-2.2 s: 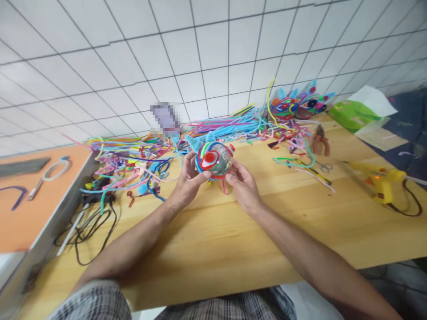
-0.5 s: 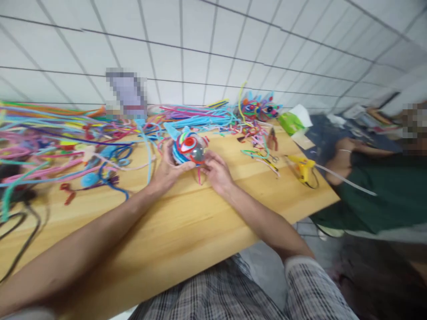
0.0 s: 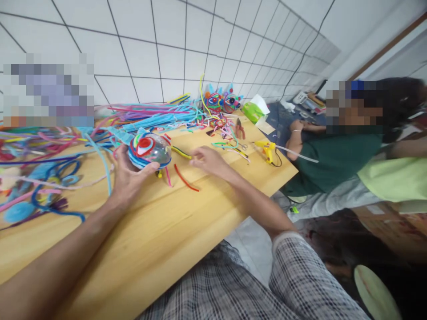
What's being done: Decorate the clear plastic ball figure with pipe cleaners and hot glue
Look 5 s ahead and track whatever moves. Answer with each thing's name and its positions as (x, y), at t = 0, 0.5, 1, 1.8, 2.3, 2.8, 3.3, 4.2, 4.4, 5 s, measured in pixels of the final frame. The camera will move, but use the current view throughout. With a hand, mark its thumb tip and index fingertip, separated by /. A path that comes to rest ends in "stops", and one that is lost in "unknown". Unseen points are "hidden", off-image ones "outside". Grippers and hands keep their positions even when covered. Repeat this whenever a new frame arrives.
clear plastic ball figure decorated with pipe cleaners: (149, 152) (161, 158) stops
yellow hot glue gun: (268, 149) (268, 149) (229, 145) (199, 163) (195, 166) stops
left hand: (159, 162)/(137, 143) (171, 171)/(149, 147) (173, 171)/(150, 147) (175, 169)/(151, 144) (179, 172)/(155, 146) stops
right hand: (191, 161)/(193, 159) (261, 153)/(269, 156) (222, 156)/(224, 153) (198, 169)/(194, 165) stops

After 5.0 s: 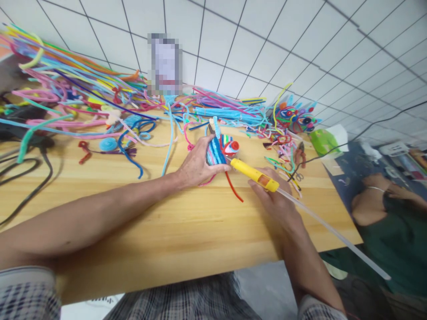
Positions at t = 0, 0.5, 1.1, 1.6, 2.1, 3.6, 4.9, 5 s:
yellow hot glue gun: (256, 175) (257, 176) (257, 175) (348, 178) (331, 189) stops
short red pipe cleaner: (232, 188) (232, 188) (232, 188) (232, 188) (232, 188) (240, 155) (224, 155) (223, 155)
left hand: (231, 171)/(218, 136) (231, 171)/(217, 136) (229, 167)/(215, 135) (222, 161)/(208, 132) (222, 163)/(209, 131) (230, 163)/(213, 129) (227, 164)/(217, 133) (225, 161)/(217, 133)
right hand: (252, 180)/(249, 174) (252, 181)/(249, 175) (250, 181)/(248, 178) (335, 175)/(330, 177) (326, 190)/(331, 194) (239, 157)/(230, 151) (235, 164)/(222, 156) (236, 164)/(222, 156)

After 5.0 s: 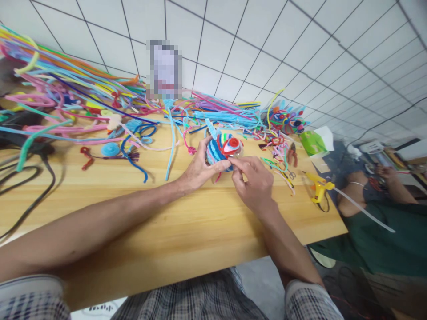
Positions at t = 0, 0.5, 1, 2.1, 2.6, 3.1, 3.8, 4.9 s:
left hand: (229, 164)/(218, 137) (225, 155)/(219, 139) (222, 154)/(218, 141) (220, 151)/(217, 142) (220, 150)/(217, 143) (218, 147)/(218, 144) (218, 147)/(218, 144) (224, 147)/(223, 143)

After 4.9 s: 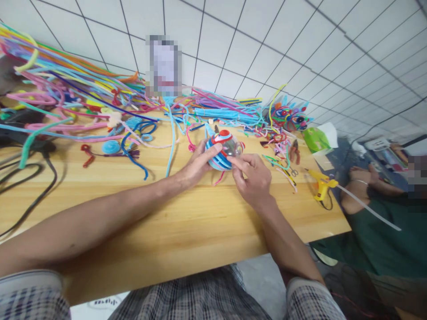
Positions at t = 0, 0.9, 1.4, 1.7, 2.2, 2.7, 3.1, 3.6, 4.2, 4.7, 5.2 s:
clear plastic ball figure decorated with pipe cleaners: (222, 150) (223, 150) (226, 153) (229, 152) (239, 148) (238, 149) (234, 149) (228, 153) stops
short red pipe cleaner: (225, 154) (224, 156) (228, 159) (230, 157) (243, 150) (243, 151) (238, 154) (227, 160) (226, 157) stops
left hand: (224, 144)/(223, 140) (223, 143)/(223, 139) (225, 148)/(222, 140) (222, 146)/(225, 142) (214, 136)/(209, 148) (226, 144)/(216, 150) (230, 147)/(227, 139) (232, 149)/(226, 135) (228, 150)/(221, 139) stops
right hand: (237, 164)/(225, 159) (217, 169)/(224, 158) (217, 167)/(227, 160) (221, 166)/(232, 158) (228, 161)/(243, 153) (227, 161)/(242, 153) (225, 164)/(238, 157) (221, 168)/(229, 164) (221, 168)/(224, 158) (220, 168)/(224, 157) (216, 171)/(226, 155)

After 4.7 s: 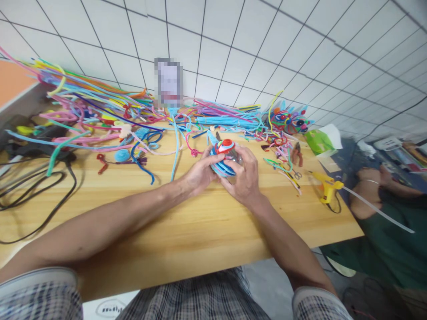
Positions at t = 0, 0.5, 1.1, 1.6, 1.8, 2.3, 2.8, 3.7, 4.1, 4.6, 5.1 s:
clear plastic ball figure decorated with pipe cleaners: (225, 157) (225, 157) (223, 157) (225, 157) (224, 154) (227, 151) (226, 151) (231, 158) (231, 159) (231, 159) (246, 150)
short red pipe cleaner: (225, 160) (226, 159) (228, 163) (226, 163) (224, 161) (223, 160) (222, 160) (225, 165) (228, 169) (229, 170) (239, 155)
left hand: (227, 155)/(224, 142) (228, 155)/(223, 143) (229, 159)/(220, 145) (228, 164)/(219, 145) (228, 163)/(218, 142) (234, 167)/(220, 140) (230, 164)/(219, 141) (233, 169)/(223, 150) (228, 162)/(223, 147) (228, 163)/(224, 147) (222, 155)/(215, 161)
right hand: (221, 172)/(224, 161) (217, 174)/(225, 159) (229, 170)/(229, 166) (228, 168)/(243, 145) (227, 167)/(252, 140) (228, 172)/(230, 143) (224, 169)/(229, 145) (228, 175)/(233, 149) (227, 174)/(233, 149) (231, 174)/(233, 148) (241, 157)/(251, 142)

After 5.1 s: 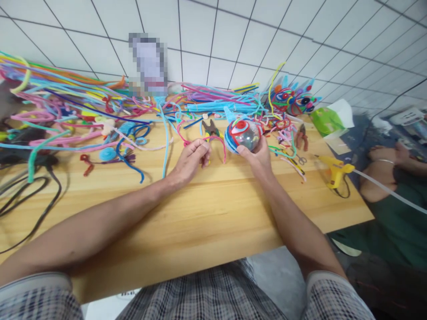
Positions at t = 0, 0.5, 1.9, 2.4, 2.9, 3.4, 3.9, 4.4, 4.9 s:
clear plastic ball figure decorated with pipe cleaners: (243, 137) (233, 143) (232, 142) (226, 148) (224, 149) (222, 150) (220, 149) stops
short red pipe cleaner: (236, 143) (224, 150) (226, 149) (220, 158) stops
left hand: (214, 145)/(208, 153) (217, 145)/(209, 153) (217, 149)/(208, 134) (222, 154)/(219, 133) (226, 163)/(218, 136) (223, 158)/(219, 135) (214, 147)/(215, 132) (217, 152)/(218, 141) (213, 149)/(218, 142)
right hand: (237, 146)/(248, 128) (225, 156)/(241, 134) (228, 155)/(236, 132) (220, 165)/(232, 136) (222, 164)/(230, 135) (220, 167)/(228, 138) (222, 165)/(226, 141) (224, 160)/(226, 144) (228, 156)/(226, 143)

